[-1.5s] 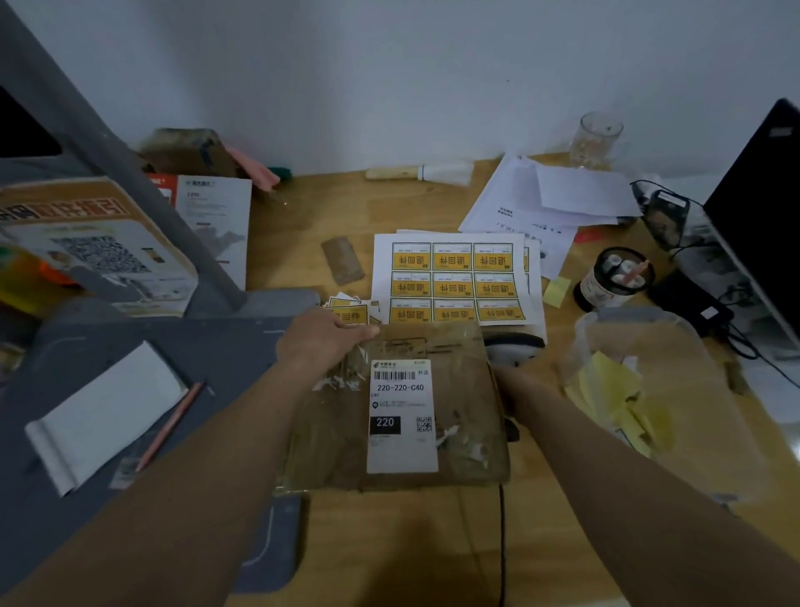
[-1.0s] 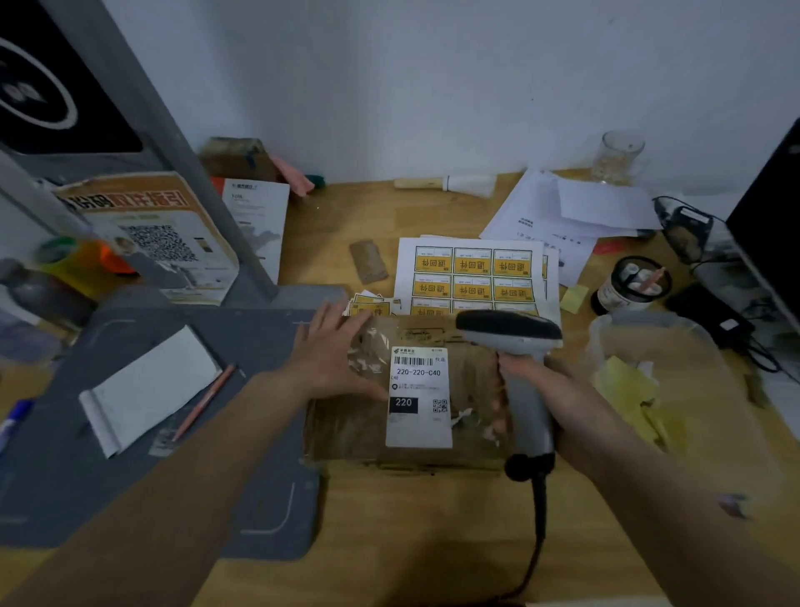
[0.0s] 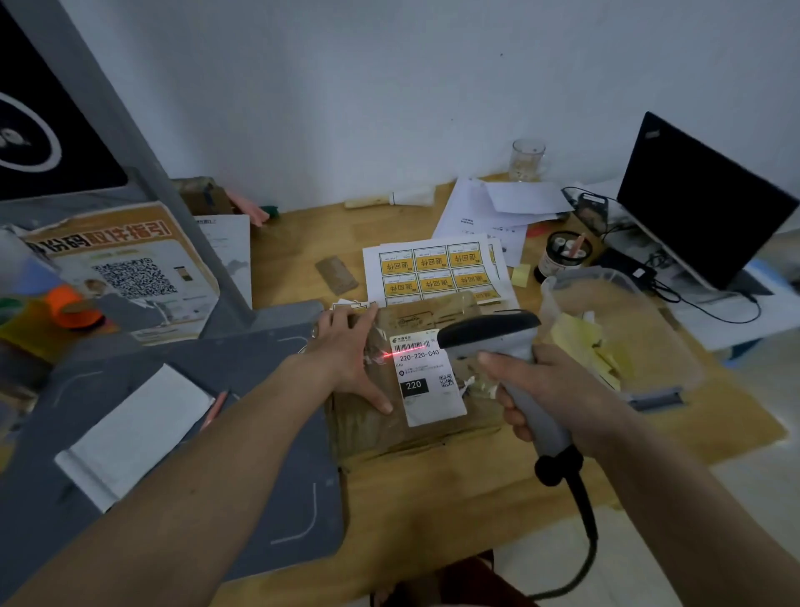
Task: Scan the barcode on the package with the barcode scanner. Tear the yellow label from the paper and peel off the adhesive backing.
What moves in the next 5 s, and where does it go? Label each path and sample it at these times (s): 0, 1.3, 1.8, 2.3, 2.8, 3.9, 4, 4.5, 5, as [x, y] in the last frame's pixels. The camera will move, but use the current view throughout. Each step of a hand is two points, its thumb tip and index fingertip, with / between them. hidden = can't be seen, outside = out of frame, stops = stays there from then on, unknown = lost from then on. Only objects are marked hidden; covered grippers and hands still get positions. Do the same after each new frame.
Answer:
gray handheld barcode scanner: [519, 375] [522, 365] [527, 323] [501, 329] [484, 343] [499, 308] stops
left hand: [391, 411]/[373, 300] [388, 398]/[363, 305] [401, 302]/[398, 305] [396, 314]/[400, 327] [387, 316]/[390, 336] [296, 319]/[296, 317] [297, 322]/[296, 320] [299, 343]/[292, 344] [305, 348]/[291, 347]
right hand: [476, 360]/[494, 389] [486, 338]/[500, 365] [518, 318]/[512, 318] [484, 321]/[500, 320] [491, 331]/[494, 335] [344, 303]/[345, 306] [345, 317]/[347, 308] [330, 337]/[329, 327] [307, 335]/[310, 332]

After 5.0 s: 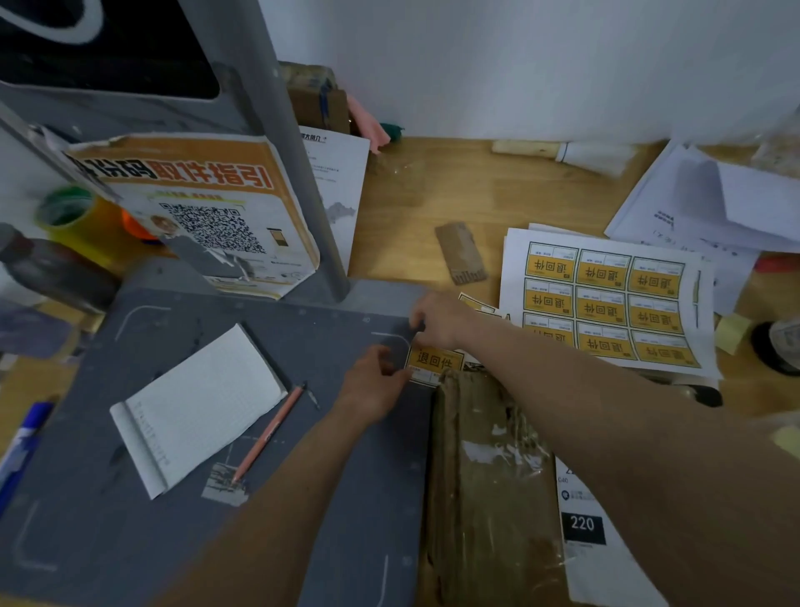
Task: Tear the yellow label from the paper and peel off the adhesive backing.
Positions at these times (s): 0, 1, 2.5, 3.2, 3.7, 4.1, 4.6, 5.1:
yellow printed sticker label: [434, 360] [627, 359] [791, 510] [792, 519] [793, 545] [786, 596] [745, 586] [750, 533]
left hand: [410, 369]/[389, 353] [579, 363]/[572, 351] [744, 458]/outside outside [791, 485]/[784, 442] [779, 484]/outside outside [787, 521]/outside
right hand: [413, 342]/[416, 338] [674, 349]/[686, 362] [790, 428]/[756, 435] [798, 430]/[762, 437] outside outside outside [778, 496]/[759, 480]

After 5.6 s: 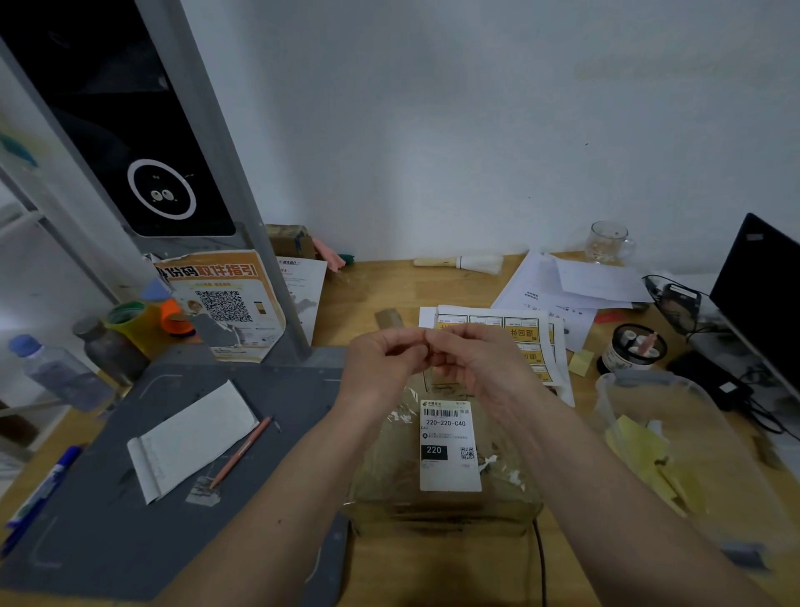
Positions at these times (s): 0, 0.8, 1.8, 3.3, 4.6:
yellow printed sticker label: [425, 359] [427, 352] [427, 352] [428, 348] [421, 342]
left hand: [424, 349]/[437, 331] [423, 333]/[430, 335] [427, 330]/[437, 335] [425, 334]/[433, 339] [425, 337]/[433, 341]

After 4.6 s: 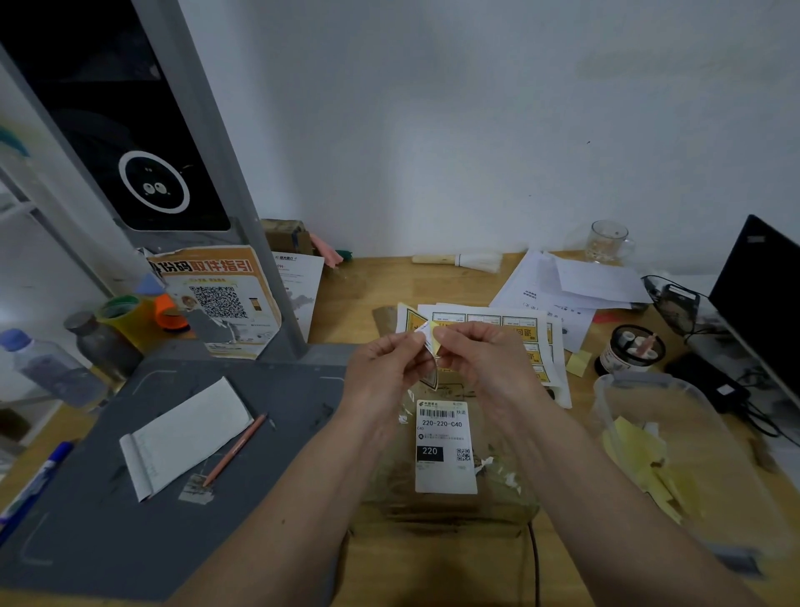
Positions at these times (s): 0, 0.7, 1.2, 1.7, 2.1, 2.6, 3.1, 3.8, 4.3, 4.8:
pale yellow backing paper: [434, 337] [437, 332] [436, 335] [439, 338] [439, 340] [441, 348] [433, 359] [436, 348] [437, 344] [439, 341]
left hand: [422, 338]/[431, 342] [420, 334]/[427, 339] [415, 334]/[422, 338] [414, 338]/[424, 343] [409, 340]/[421, 346] [411, 341]/[417, 348] [425, 336]/[429, 341] [420, 336]/[422, 339] [417, 336]/[416, 338] [414, 334]/[414, 339]

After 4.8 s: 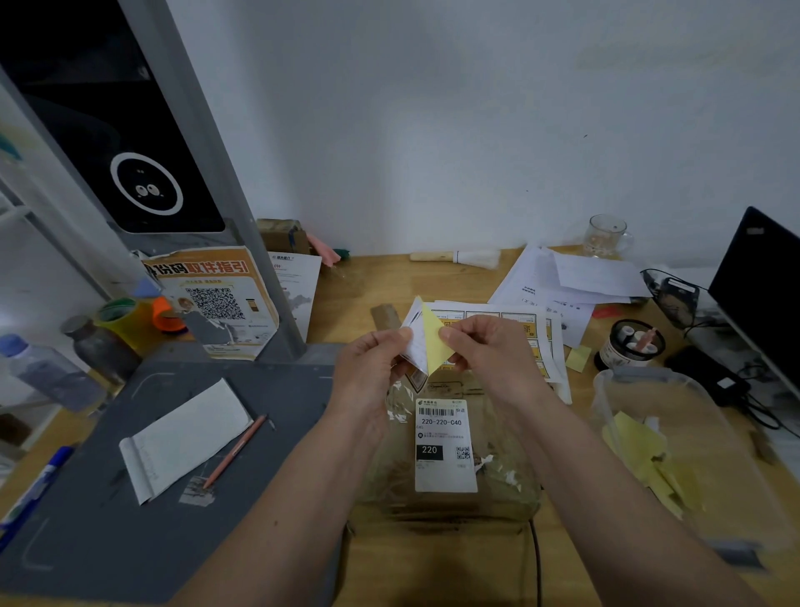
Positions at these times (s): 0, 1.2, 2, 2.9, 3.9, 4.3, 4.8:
left hand: [411, 333]/[411, 338] [407, 329]/[407, 332] [402, 331]/[403, 333] [393, 332]/[393, 334] [385, 330]/[387, 332] [389, 319]/[404, 320] [396, 335]/[416, 328]
right hand: [441, 330]/[442, 346] [448, 325]/[449, 339] [455, 325]/[453, 339] [460, 323]/[457, 338] [468, 322]/[466, 336] [440, 315]/[450, 295] [438, 326]/[435, 322]

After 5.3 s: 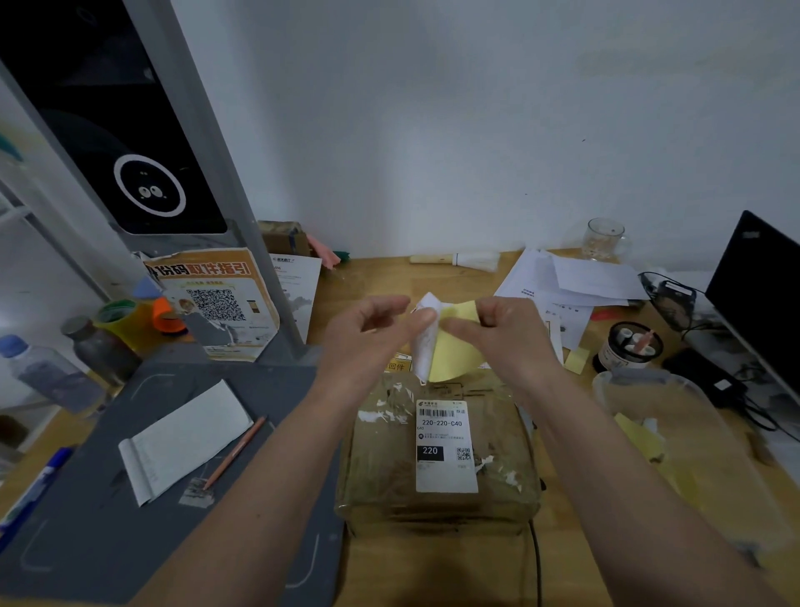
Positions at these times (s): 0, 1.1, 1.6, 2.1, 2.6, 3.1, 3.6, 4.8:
yellow printed sticker label: [424, 335] [415, 343] [411, 343] [407, 343] [408, 343] [405, 340] [402, 339] [396, 336]
pale yellow backing paper: [456, 342] [456, 335] [457, 339] [458, 337] [462, 335] [464, 330] [466, 327] [496, 328]
left hand: [429, 311]/[415, 301] [395, 308]/[394, 337] [398, 306]/[396, 336] [393, 306]/[391, 335] [389, 307]/[387, 335] [384, 304]/[384, 334] stops
right hand: [443, 319]/[443, 322] [451, 306]/[469, 330] [458, 305]/[477, 335] [457, 303]/[468, 327] [466, 303]/[484, 328] [470, 295]/[488, 321] [472, 293]/[488, 317] [520, 292]/[521, 322]

